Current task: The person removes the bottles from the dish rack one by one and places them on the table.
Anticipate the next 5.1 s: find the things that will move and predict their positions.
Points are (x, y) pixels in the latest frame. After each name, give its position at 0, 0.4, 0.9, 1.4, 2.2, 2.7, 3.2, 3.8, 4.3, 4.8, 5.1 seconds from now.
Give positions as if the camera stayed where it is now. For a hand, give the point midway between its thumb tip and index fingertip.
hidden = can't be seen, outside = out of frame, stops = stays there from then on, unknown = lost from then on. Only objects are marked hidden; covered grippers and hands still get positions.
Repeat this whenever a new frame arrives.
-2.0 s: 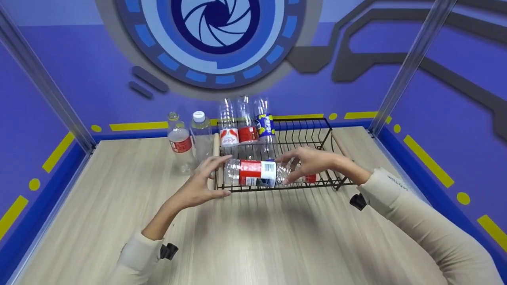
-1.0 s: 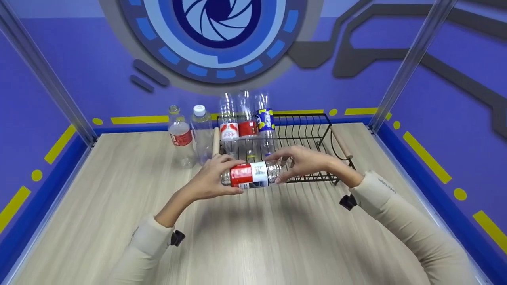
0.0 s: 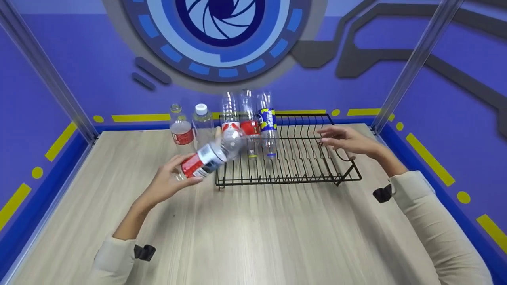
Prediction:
red-capped water bottle: (211, 157) (171, 137) (140, 143) (156, 143) (162, 140) stops
left hand: (202, 170) (171, 160) (155, 159) (163, 158) (169, 158) (165, 163) (185, 166) (223, 164) stops
right hand: (323, 140) (341, 141) (345, 147) (346, 148) (348, 148) (348, 147) (347, 147) (348, 147) (346, 139) (312, 126) (292, 131)

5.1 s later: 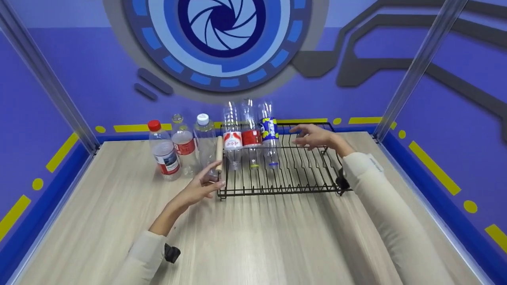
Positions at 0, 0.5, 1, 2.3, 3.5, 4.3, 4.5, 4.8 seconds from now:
Pepsi bottle with blue label: (269, 132) (269, 132) (270, 133) (296, 135) (284, 170) (278, 177) (276, 180) (276, 184)
left hand: (225, 175) (226, 175) (225, 175) (225, 175) (224, 174) (244, 169) (252, 179) (255, 187)
right hand: (294, 140) (282, 142) (278, 145) (310, 146) (308, 168) (302, 173) (300, 175) (298, 179)

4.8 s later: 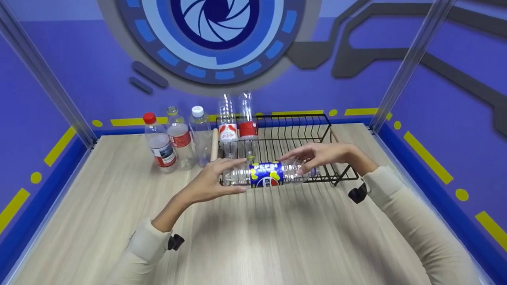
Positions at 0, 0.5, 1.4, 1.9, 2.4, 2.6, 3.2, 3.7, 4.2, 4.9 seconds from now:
Pepsi bottle with blue label: (269, 174) (261, 178) (147, 126) (100, 132) (113, 151) (121, 153) (135, 149) stops
left hand: (249, 178) (242, 186) (148, 157) (122, 157) (134, 166) (140, 169) (148, 167) (146, 166) (139, 169) (203, 168)
right hand: (292, 170) (300, 165) (346, 151) stops

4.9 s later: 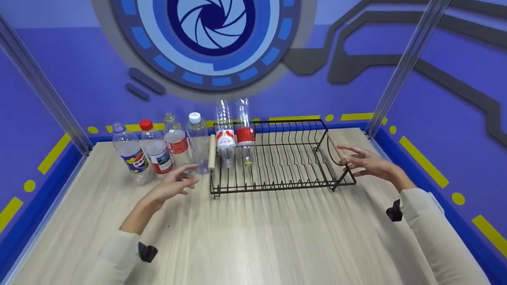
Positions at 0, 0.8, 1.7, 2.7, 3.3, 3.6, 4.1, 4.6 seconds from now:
red-label bottle with yellow neck ring: (246, 131) (246, 131) (246, 131) (245, 131) (261, 126) (265, 128) (266, 132) (266, 146)
left hand: (200, 175) (218, 168) stops
right hand: (343, 155) (343, 149) (274, 134) (251, 141) (268, 135) (275, 136) (279, 138) (281, 151)

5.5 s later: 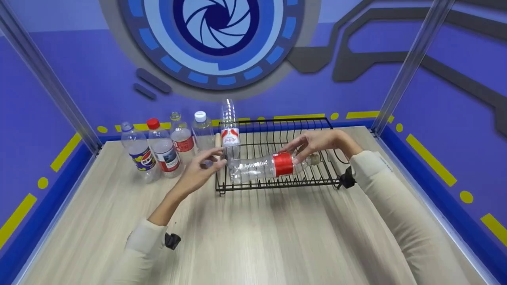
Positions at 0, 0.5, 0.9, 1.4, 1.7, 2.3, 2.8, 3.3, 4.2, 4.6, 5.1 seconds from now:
red-label bottle with yellow neck ring: (274, 166) (268, 173) (268, 175) (263, 174) (253, 170) (205, 148) (149, 144) (120, 154) (111, 163) (119, 160) (120, 159)
left hand: (228, 160) (253, 180) (251, 185) (247, 184) (235, 182) (192, 169) (155, 169) (136, 175) (123, 179) (129, 174) (129, 176)
right hand: (290, 161) (284, 167) (284, 169) (295, 153) (321, 141) (346, 143) (345, 148) stops

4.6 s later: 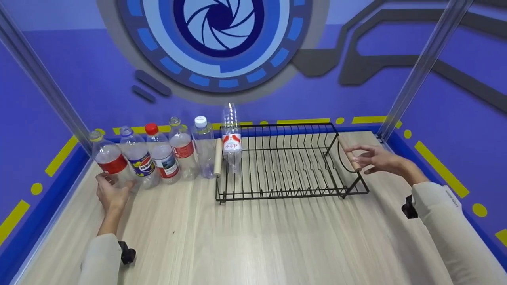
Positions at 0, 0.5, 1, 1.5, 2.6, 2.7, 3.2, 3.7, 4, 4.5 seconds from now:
left hand: (126, 180) (126, 182) (115, 197) (153, 199) (221, 177) stops
right hand: (351, 158) (352, 158) (353, 157) (353, 157) (353, 157) (353, 156) (344, 151) (287, 147) (258, 142) (237, 152)

